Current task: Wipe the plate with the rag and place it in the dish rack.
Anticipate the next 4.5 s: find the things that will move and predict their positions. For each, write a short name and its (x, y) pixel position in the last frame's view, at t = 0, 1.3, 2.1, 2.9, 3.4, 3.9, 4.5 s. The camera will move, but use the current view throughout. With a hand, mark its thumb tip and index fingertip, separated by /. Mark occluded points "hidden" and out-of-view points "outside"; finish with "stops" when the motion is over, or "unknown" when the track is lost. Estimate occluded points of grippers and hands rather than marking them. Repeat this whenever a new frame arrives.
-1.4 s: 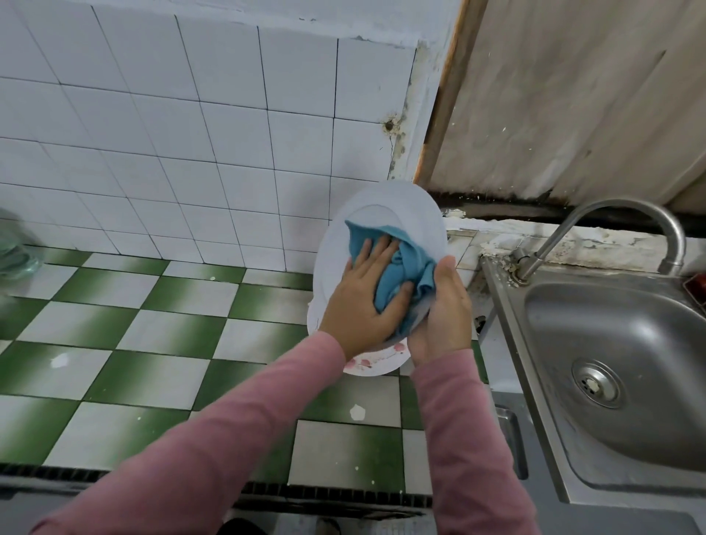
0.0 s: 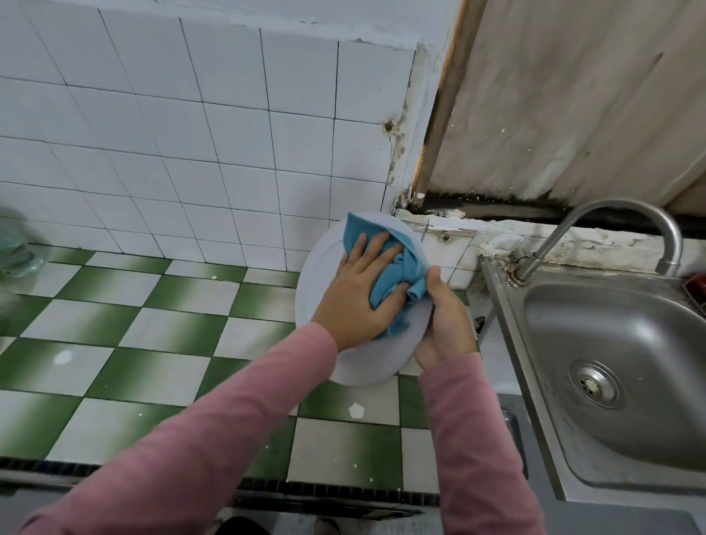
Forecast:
blue rag: (388, 268) (331, 272) (306, 272) (393, 294) (350, 305) (480, 322) outside
white plate with red roses: (364, 298) (370, 299) (374, 298) (361, 299) (389, 300) (553, 356) outside
left hand: (404, 284)/(397, 238) (342, 282)/(333, 262) (341, 284)/(307, 251) (408, 328)/(406, 282) (351, 288)/(348, 288) (495, 284)/(489, 299) outside
right hand: (430, 267)/(401, 265) (406, 273)/(422, 275) (455, 302)/(412, 300) (441, 292)/(396, 290) (446, 297)/(417, 295) (597, 379)/(589, 363) outside

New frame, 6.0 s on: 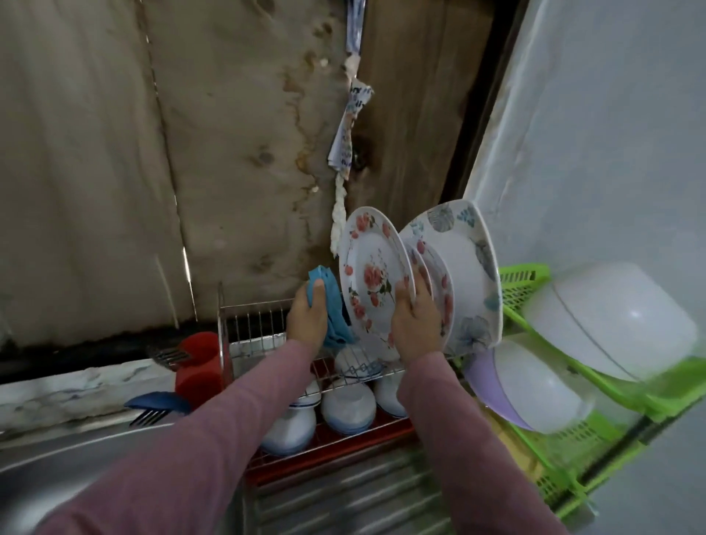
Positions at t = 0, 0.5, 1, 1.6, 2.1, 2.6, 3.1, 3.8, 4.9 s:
blue rag: (329, 307) (327, 316) (326, 335) outside outside outside outside outside outside
white plate with red roses: (376, 283) (385, 296) (410, 302) (387, 322) hidden hidden hidden hidden hidden
left hand: (320, 278)/(325, 285) (316, 287)/(322, 296) (306, 306)/(322, 309) (151, 498)/(180, 489) outside unknown
right hand: (403, 282)/(409, 257) (405, 292)/(413, 264) (378, 324)/(383, 297) (216, 504)/(212, 487) outside outside outside outside outside

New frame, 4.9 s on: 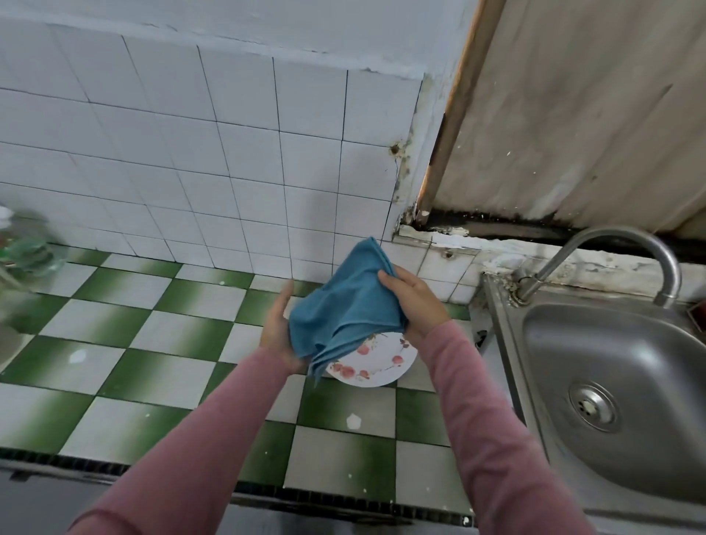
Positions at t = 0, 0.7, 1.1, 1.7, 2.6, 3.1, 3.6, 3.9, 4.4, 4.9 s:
blue rag: (347, 309) (315, 304) (328, 306) (368, 317) (316, 320) (307, 330) (301, 327) (296, 327) (294, 324) (291, 320)
white plate with red roses: (367, 344) (367, 344) (367, 344) (367, 344) (365, 334) (365, 334) (360, 336) (366, 340) (392, 349) (381, 334)
left hand: (300, 283)/(335, 300) (333, 271)/(341, 292) (324, 288)/(325, 286) (382, 329)/(371, 291) (323, 318)/(316, 322) (314, 330)/(308, 332) (308, 326)/(302, 328) (303, 325)/(297, 329) (297, 320)/(293, 323) (290, 313)/(289, 319)
right hand: (375, 273)/(370, 268) (345, 279)/(309, 295) (341, 320)/(343, 324) (395, 277)/(364, 305) (396, 356)/(402, 369) (392, 353)/(415, 366) (385, 368)/(403, 370) (393, 373)/(412, 375) (418, 365)/(437, 360) (415, 302)/(401, 307)

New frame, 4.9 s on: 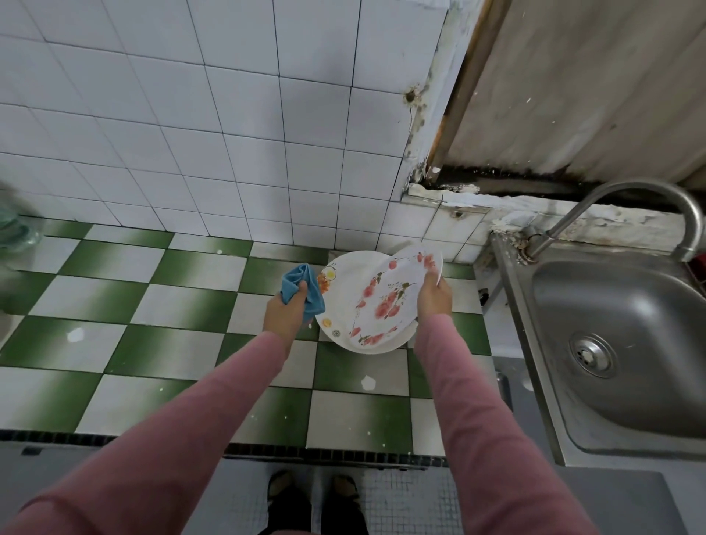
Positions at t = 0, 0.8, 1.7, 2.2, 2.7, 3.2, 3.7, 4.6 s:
blue rag: (303, 288) (352, 292) (363, 220) (387, 250) (361, 212) (385, 235) (376, 240) (347, 267)
white plate with red roses: (395, 298) (370, 269) (344, 256) (338, 266) (339, 269) (342, 255) (355, 249) (387, 251)
left hand: (303, 281)/(301, 287) (354, 298)/(347, 269) (374, 231)/(359, 192) (395, 263)/(389, 214) (365, 227)/(351, 183) (391, 254)/(382, 204) (371, 259)/(365, 209) (350, 281)/(342, 241)
right hand: (432, 265)/(416, 270) (434, 259)/(392, 249) (415, 226)/(372, 227) (412, 230)/(374, 229) (419, 240)/(373, 234) (421, 235)/(382, 228) (428, 231)/(385, 233) (466, 243)/(415, 225)

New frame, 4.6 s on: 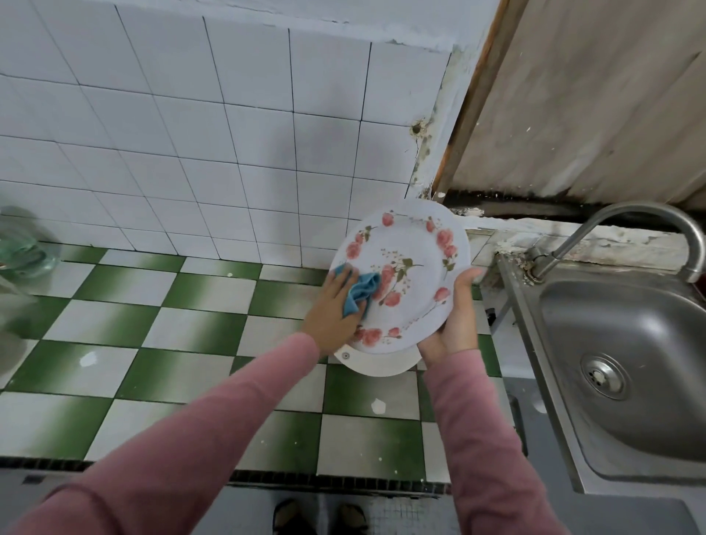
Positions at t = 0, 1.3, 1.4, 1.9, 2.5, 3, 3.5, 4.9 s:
blue rag: (359, 290) (374, 299) (356, 278) (285, 246) (388, 230) (395, 225) (336, 207) (397, 216)
white plate with red roses: (399, 276) (394, 254) (392, 257) (387, 256) (358, 282) (364, 280) (388, 253) (369, 276)
left hand: (362, 304)/(352, 265) (371, 314)/(374, 279) (366, 291)/(364, 279) (317, 251)/(311, 241) (397, 239)/(385, 206) (401, 240)/(392, 205) (345, 207)/(340, 199) (403, 227)/(395, 195)
right hand: (476, 268)/(425, 250) (434, 211)/(424, 212) (433, 216)/(427, 222) (469, 263)/(445, 256) (424, 264)/(402, 258) (420, 253)/(396, 250) (450, 236)/(429, 229) (425, 233)/(398, 248)

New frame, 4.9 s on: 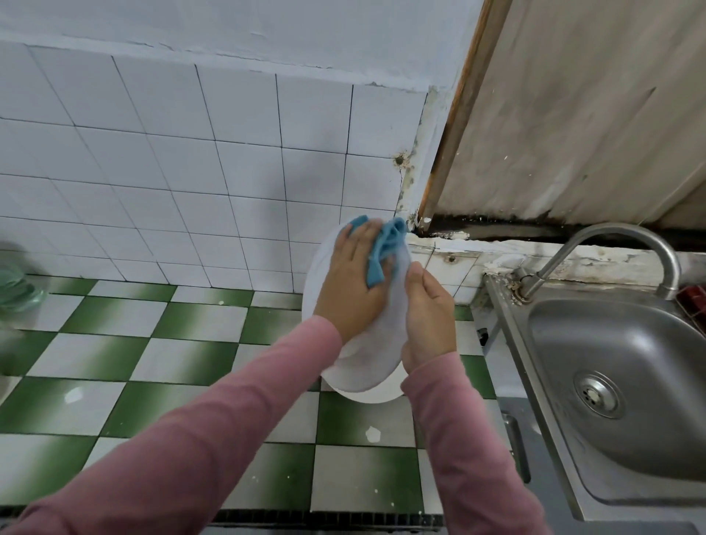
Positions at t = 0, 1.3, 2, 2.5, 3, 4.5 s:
blue rag: (382, 245) (292, 273) (355, 302) (374, 339) (409, 317) outside
white plate with red roses: (356, 304) (376, 295) (341, 302) (368, 297) (480, 335) outside
left hand: (388, 256)/(379, 225) (326, 283)/(326, 269) (372, 319)/(349, 273) (368, 360)/(378, 307) (419, 325)/(425, 315) outside
right hand: (409, 262)/(383, 277) (430, 293)/(427, 301) (400, 298)/(378, 292) (422, 292)/(401, 286) (527, 346)/(522, 334) outside

